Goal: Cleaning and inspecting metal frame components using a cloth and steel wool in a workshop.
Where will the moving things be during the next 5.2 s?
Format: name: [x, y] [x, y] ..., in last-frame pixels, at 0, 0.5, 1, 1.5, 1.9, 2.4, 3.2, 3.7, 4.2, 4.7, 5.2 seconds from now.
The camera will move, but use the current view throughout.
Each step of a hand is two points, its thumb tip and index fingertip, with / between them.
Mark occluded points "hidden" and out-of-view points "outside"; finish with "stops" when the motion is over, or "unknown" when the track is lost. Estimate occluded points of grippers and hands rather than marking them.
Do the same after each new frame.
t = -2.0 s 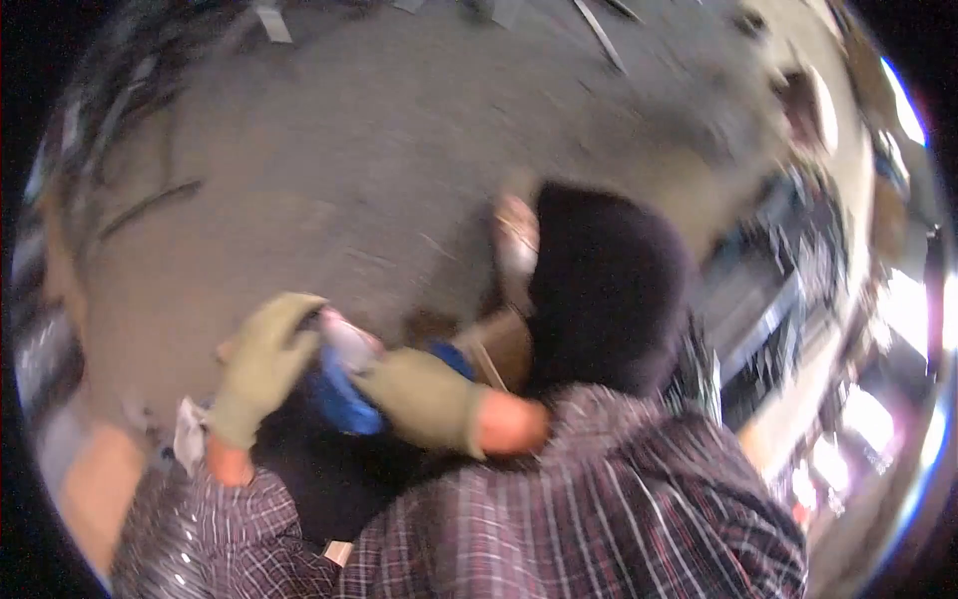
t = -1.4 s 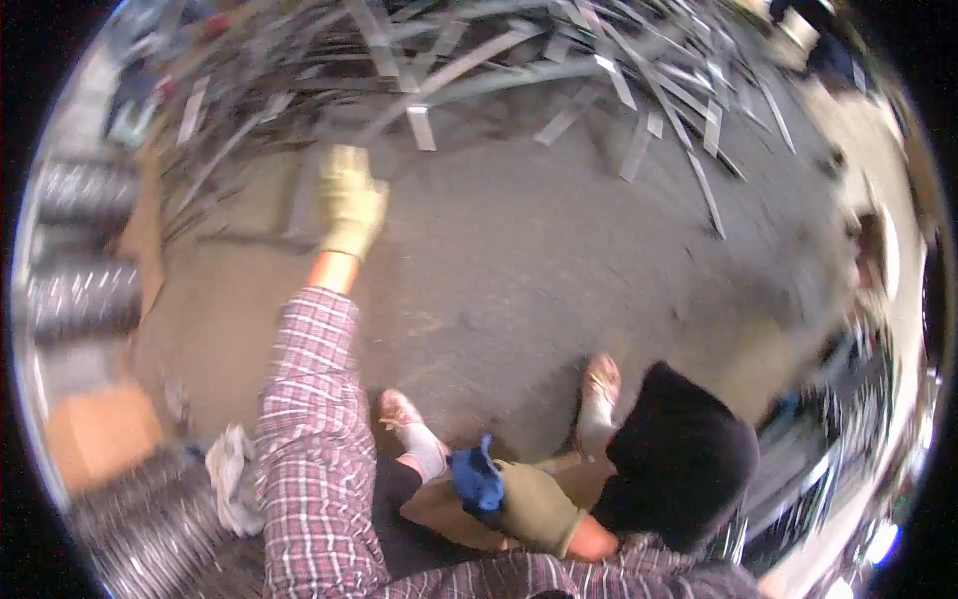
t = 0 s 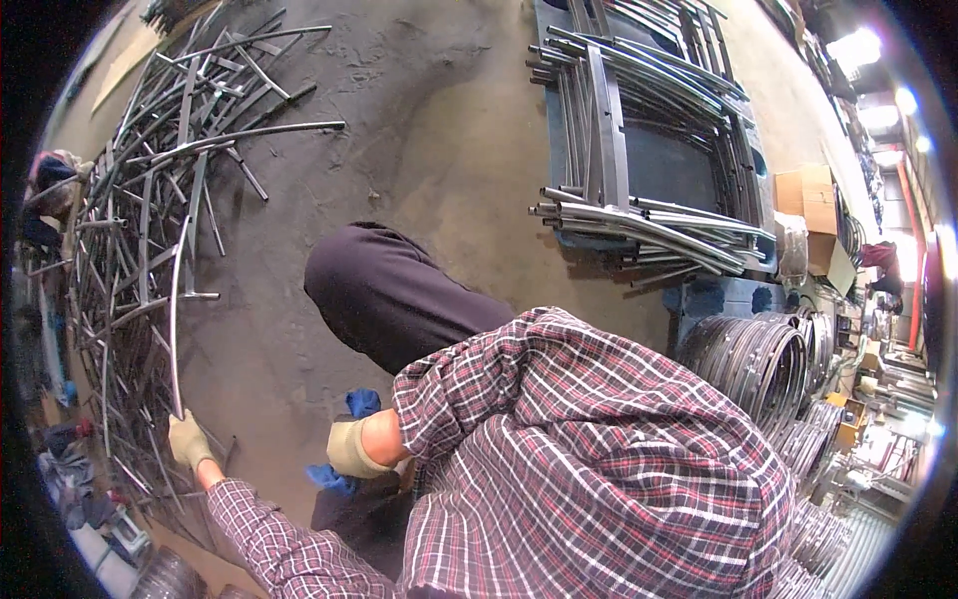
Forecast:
blue cloth: [344, 446] [355, 441] [354, 427] [358, 443] [363, 453] [368, 463] [347, 487] [142, 268] [223, 173] [250, 232] [252, 236]
H-shaped metal frame: [147, 240] [165, 307] [186, 333] [208, 388] [247, 400] stops
H-shaped metal frame: hidden [177, 403] [177, 403] [177, 403] [177, 403] [241, 351] [224, 425] outside [153, 452] [143, 437] [144, 446]
left hand: [185, 410]/[176, 417] [245, 426]/[239, 434] [296, 453]/[288, 464] [277, 579]/[264, 581] [246, 477]/[229, 472] [289, 354]/[264, 353] [285, 388]/[269, 388] [241, 536]/[244, 506] [175, 547]/[173, 503] [162, 493]/[150, 485] [161, 497]/[142, 500]
right hand: [358, 484]/[356, 473] [380, 447]/[375, 442] [372, 432]/[365, 422] [376, 443]/[367, 433] [377, 453]/[373, 446] [382, 462]/[368, 452] [344, 467]/[319, 469] [151, 319]/[141, 286] [199, 153]/[202, 166] [216, 211]/[222, 208] [224, 218]/[231, 213]

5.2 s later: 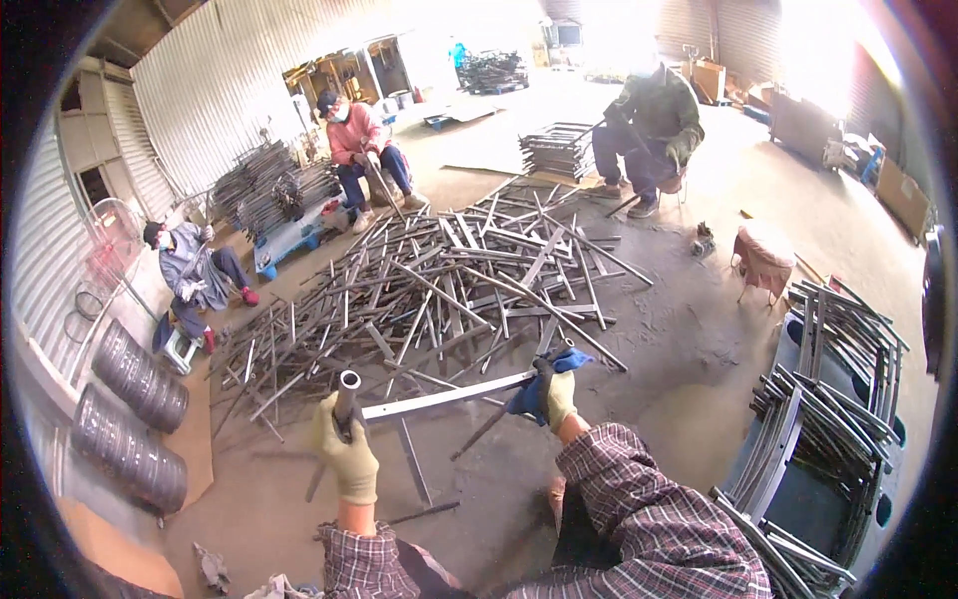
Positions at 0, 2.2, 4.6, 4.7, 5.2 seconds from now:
blue cloth: [542, 385] [488, 291] [511, 343] [521, 365] [514, 390]
H-shaped metal frame: [448, 395] [368, 354] [386, 361] [407, 362] [406, 392]
left hand: [351, 412]/[341, 394] [261, 421]/[269, 422] [274, 402]/[264, 396] [301, 390]/[283, 374] [307, 397]/[292, 387]
right hand: [538, 360]/[540, 361] [449, 262]/[458, 250] [491, 310]/[491, 314] [512, 323]/[507, 333] [510, 349]/[501, 360]

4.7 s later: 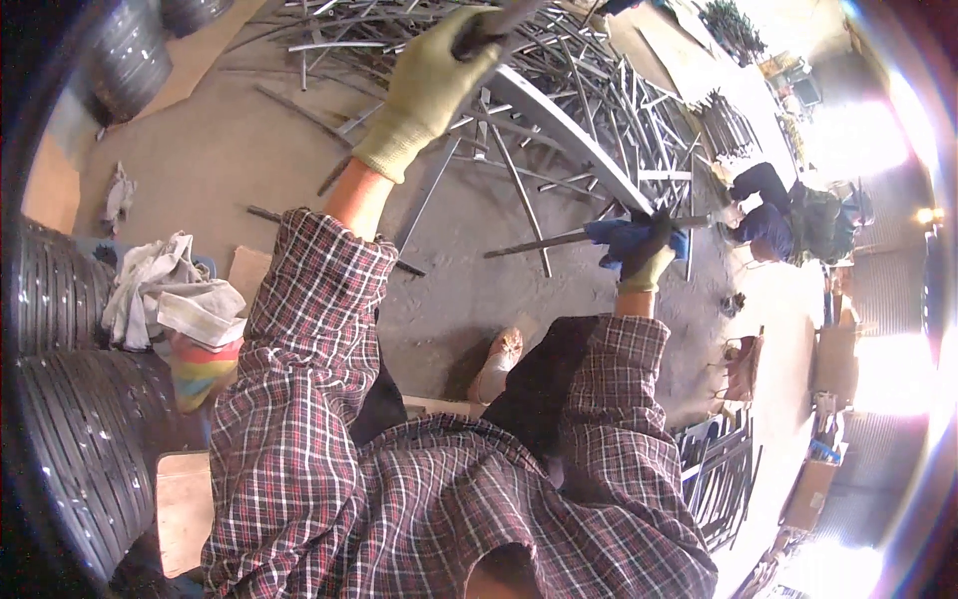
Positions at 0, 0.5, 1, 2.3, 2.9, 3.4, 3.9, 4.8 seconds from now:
blue cloth: [632, 240] [595, 245] [588, 249] [739, 197] [792, 156] [771, 169] [632, 256] [619, 254]
H-shaped metal frame: [572, 135] [548, 157] [566, 161] [563, 104] [580, 84] [576, 91] [595, 137] [595, 159]
left hand: [496, 49]/[488, 16] [488, 61]/[477, 35] [520, 58]/[511, 28] [368, 37]/[375, 56] [364, 52]/[380, 66] [384, 45]/[389, 63] [465, 97]/[454, 82] [460, 94]/[446, 87]
right hand: [667, 211]/[647, 207] [632, 218]/[612, 214] [621, 223]/[601, 222] [745, 167]/[742, 152] [795, 124]/[789, 105] [772, 146]/[768, 132] [661, 228]/[655, 226] [642, 223]/[636, 229]

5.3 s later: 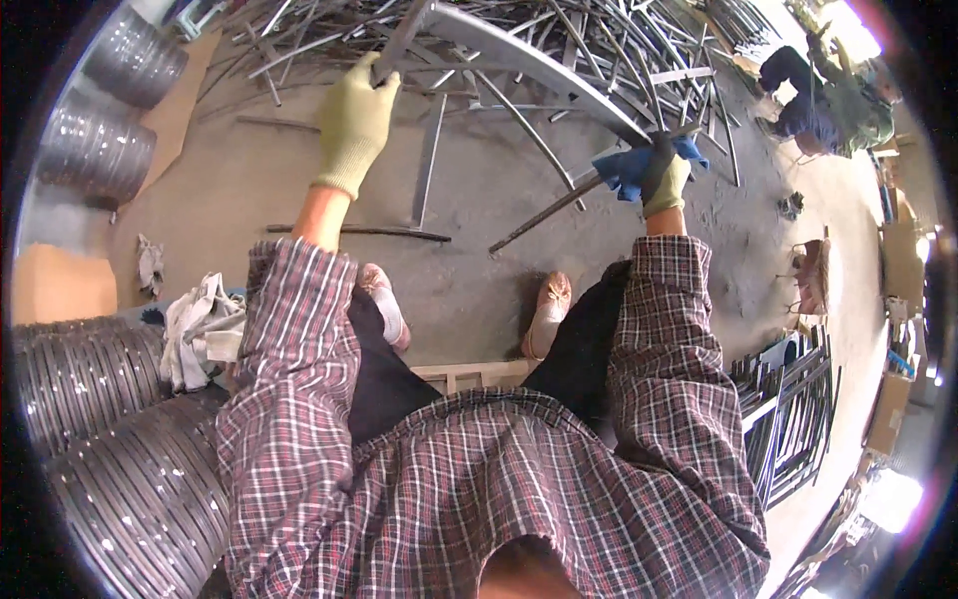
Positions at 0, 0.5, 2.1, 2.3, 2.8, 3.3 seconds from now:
blue cloth: [638, 168] [645, 164] [608, 171] [614, 169] [782, 92] [785, 32]
H-shaped metal frame: [546, 69] [543, 73] [530, 67] [529, 71] outside outside
left hand: [398, 74]/[387, 65] [394, 78]/[385, 64] [391, 41]/[388, 26] [387, 49]/[385, 34] [325, 57]/[317, 55] [343, 52]/[343, 58]
right hand: [658, 131]/[656, 138] [670, 133]/[673, 138] [632, 142]/[620, 135] [634, 133]/[624, 140] [762, 70]/[755, 69] [794, 17]/outside

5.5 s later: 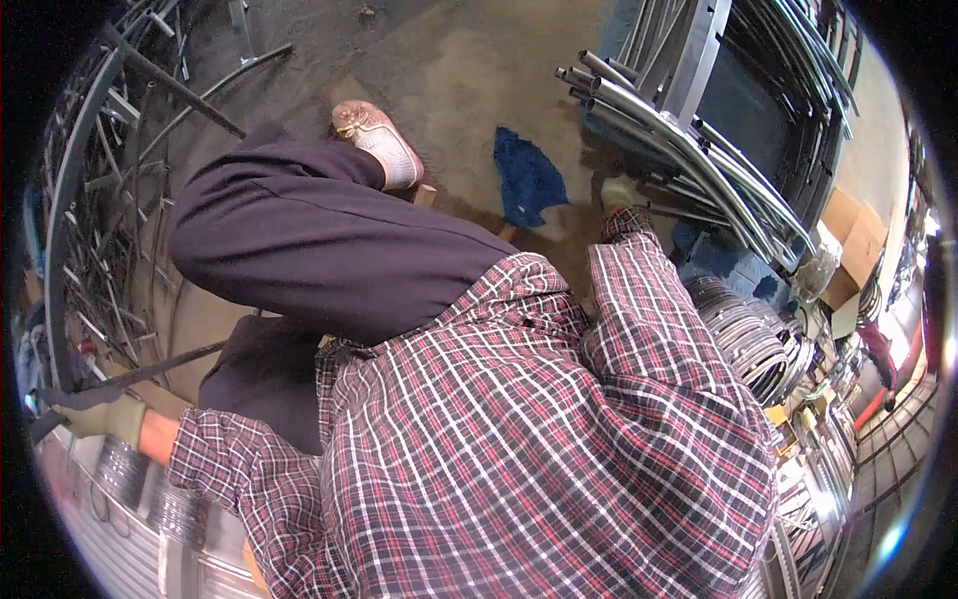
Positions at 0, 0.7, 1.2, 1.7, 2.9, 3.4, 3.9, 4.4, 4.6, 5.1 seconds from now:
H-shaped metal frame: [60, 225] [88, 192] [72, 262] [62, 280] [76, 316] [73, 300] [78, 280] [85, 277] [85, 268] [76, 299]
steel wool ball: hidden [478, 106] [79, 336] [86, 346] [88, 268] [92, 333] [88, 301] [82, 289] [80, 194] [104, 125]
left hand: [66, 366]/[63, 378] [69, 330]/[72, 328] [89, 335]/[75, 346] [90, 337]/[72, 354] [65, 377]/[63, 354] [63, 371]/[56, 340] [72, 382]/[74, 346] [84, 400]/[88, 364] [80, 373]/[73, 348] [74, 411]/[75, 358]
right hand: [555, 196]/[564, 192] [501, 100]/[505, 87] [63, 315]/[42, 332] [101, 334]/[62, 358] [97, 254]/[70, 270] [104, 326]/[67, 343] [135, 299]/[112, 314] [115, 280]/[95, 293] [92, 188]/[62, 200] [118, 127]/[93, 129]

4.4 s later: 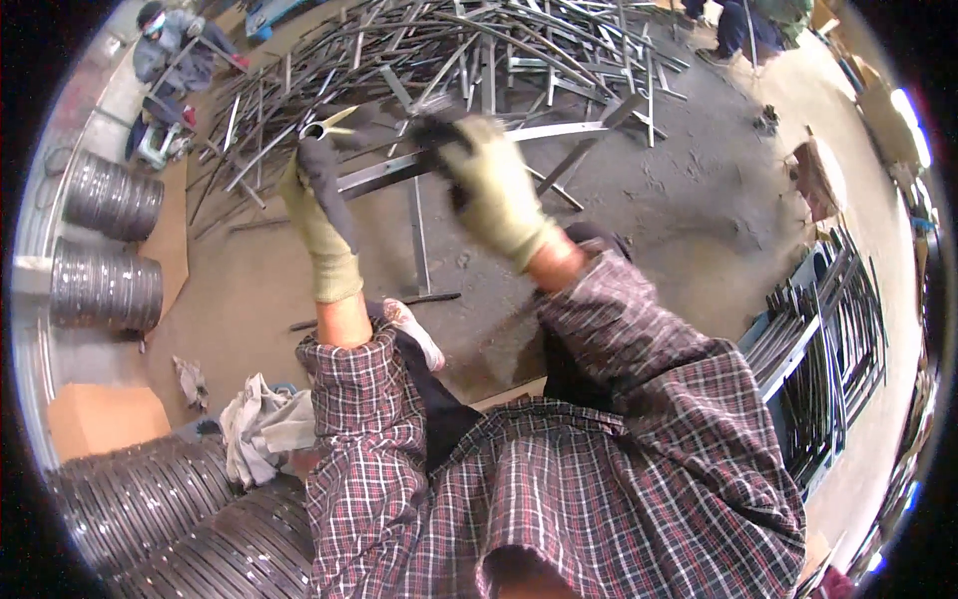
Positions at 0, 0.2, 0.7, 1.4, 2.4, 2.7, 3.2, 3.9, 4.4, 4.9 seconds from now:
H-shaped metal frame: [479, 142] [478, 137] [466, 136] [476, 136] [460, 133] [481, 137] [476, 103] [443, 94] [448, 94] [451, 96]
steel wool ball: [434, 127] [534, 112] [566, 109] [539, 114] [572, 107] [415, 134] [397, 140] [343, 162] [389, 114] [536, 71]
left hand: [310, 146]/[338, 146] [333, 135]/[345, 115] [302, 130]/[353, 125] [320, 119]/[370, 137] [317, 128]/[357, 116] [305, 133]/[359, 144] [340, 90]/[374, 105] [296, 89]/[324, 80] [279, 102]/[314, 115] [292, 114]/[305, 135]
right hand: [459, 175]/[438, 150] [538, 125]/[528, 87] [564, 125]/[563, 98] [553, 139]/[544, 100] [578, 108]/[575, 85] [457, 186]/[425, 155] [387, 183]/[378, 126] [365, 190]/[369, 153] [401, 153]/[399, 138] [525, 90]/[546, 68]

